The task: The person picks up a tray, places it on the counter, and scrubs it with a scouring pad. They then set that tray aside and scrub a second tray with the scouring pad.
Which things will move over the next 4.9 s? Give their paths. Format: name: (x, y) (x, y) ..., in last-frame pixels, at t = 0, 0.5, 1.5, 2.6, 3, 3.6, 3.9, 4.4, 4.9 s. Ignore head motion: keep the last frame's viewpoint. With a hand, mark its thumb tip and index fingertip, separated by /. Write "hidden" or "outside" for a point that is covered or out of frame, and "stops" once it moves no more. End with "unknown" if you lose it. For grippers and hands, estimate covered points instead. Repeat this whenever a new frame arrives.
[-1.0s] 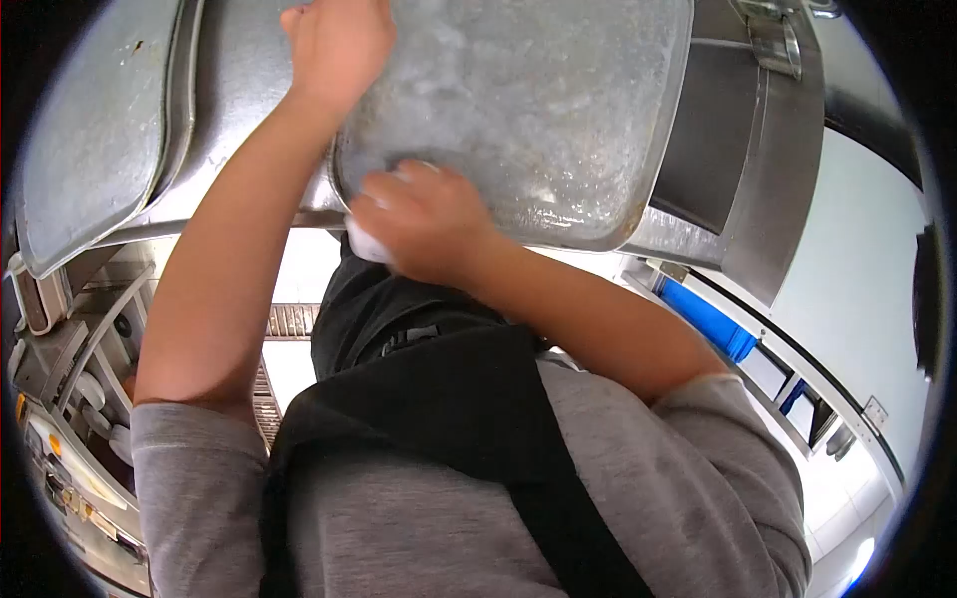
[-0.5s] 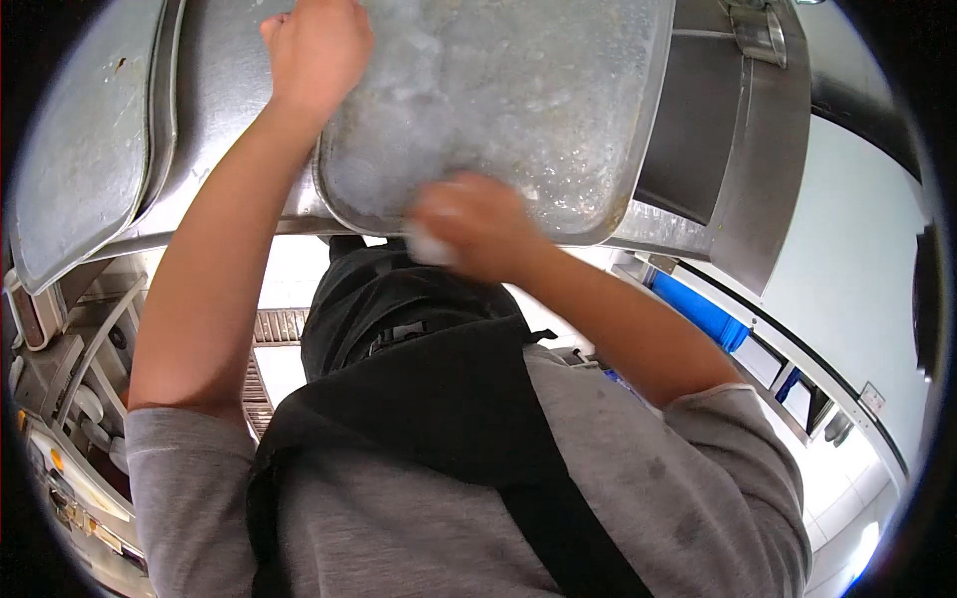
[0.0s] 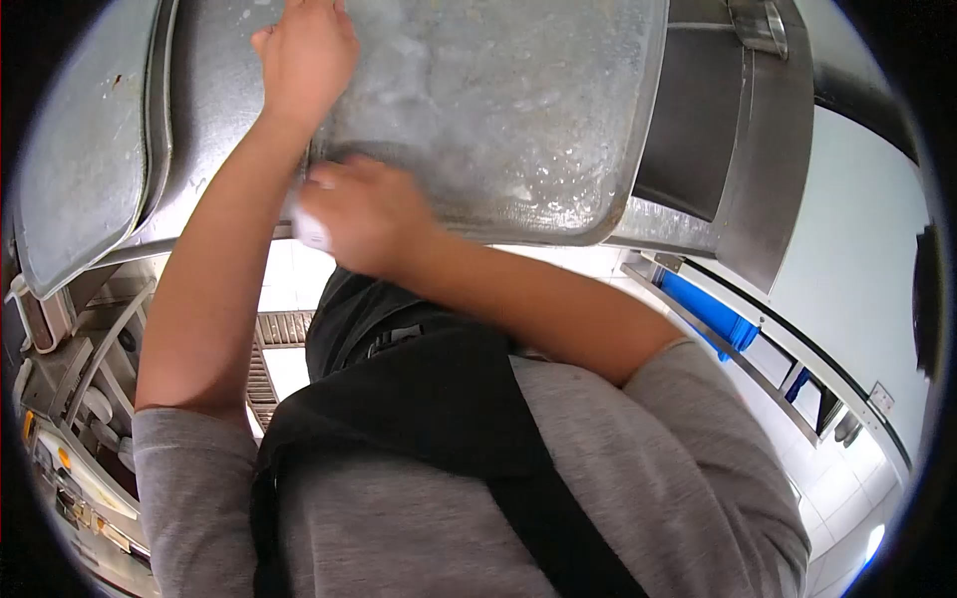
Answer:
large metal baking tray: (490, 78) (489, 52) (509, 49) (523, 58) (521, 61) (519, 66) (518, 68) (533, 53) (538, 56)
white scouring pad: (311, 224) (578, 139) (588, 150) (604, 170) (600, 161) (583, 180) (459, 121) (475, 130) (522, 196)
left hand: (327, 9)/outside (322, 50)/outside (411, 149)/(491, 93) (436, 159)/(514, 103) unknown
right hand: (326, 225)/(314, 208) (569, 136)/(574, 126) (593, 140)/(587, 128) (612, 167)/(605, 157) (600, 173)/(596, 158) (587, 190)/(583, 169) (448, 127)/(457, 120) (460, 143)/(467, 124) (514, 212)/(520, 185)

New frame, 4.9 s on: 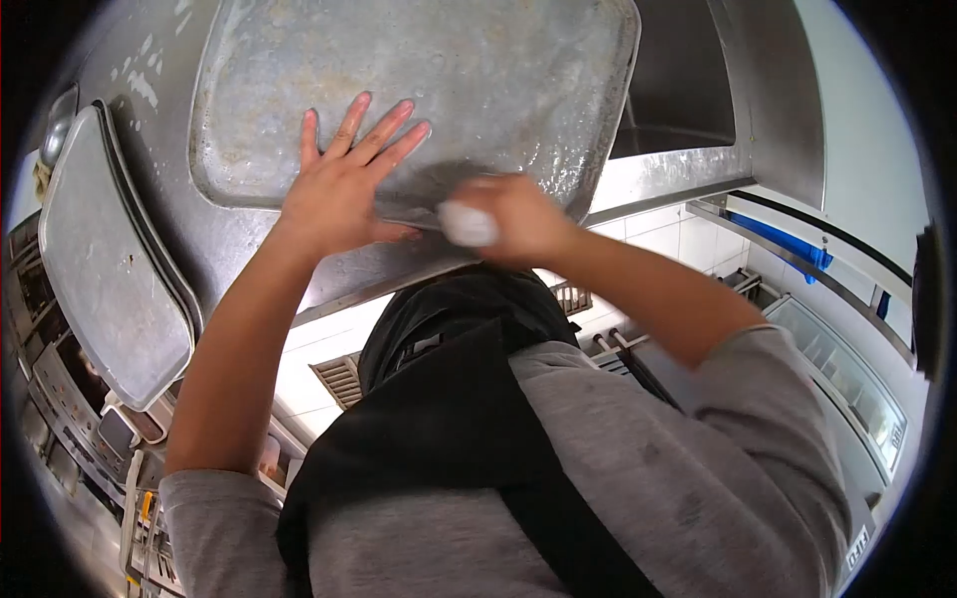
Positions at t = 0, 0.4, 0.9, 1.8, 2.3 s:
large metal baking tray: (419, 82) (394, 69) (386, 114) (365, 117) (382, 117)
white scouring pad: (467, 224) (382, 214) (364, 267) (499, 241) (488, 219)
left hand: (389, 233)/(426, 129) (365, 231)/(395, 138) (213, 124)/(204, 126) stops
right hand: (467, 240)/(457, 217) (385, 216)/(377, 196) (357, 261)/(356, 255) (483, 226)/(494, 230) (482, 221)/(484, 211)

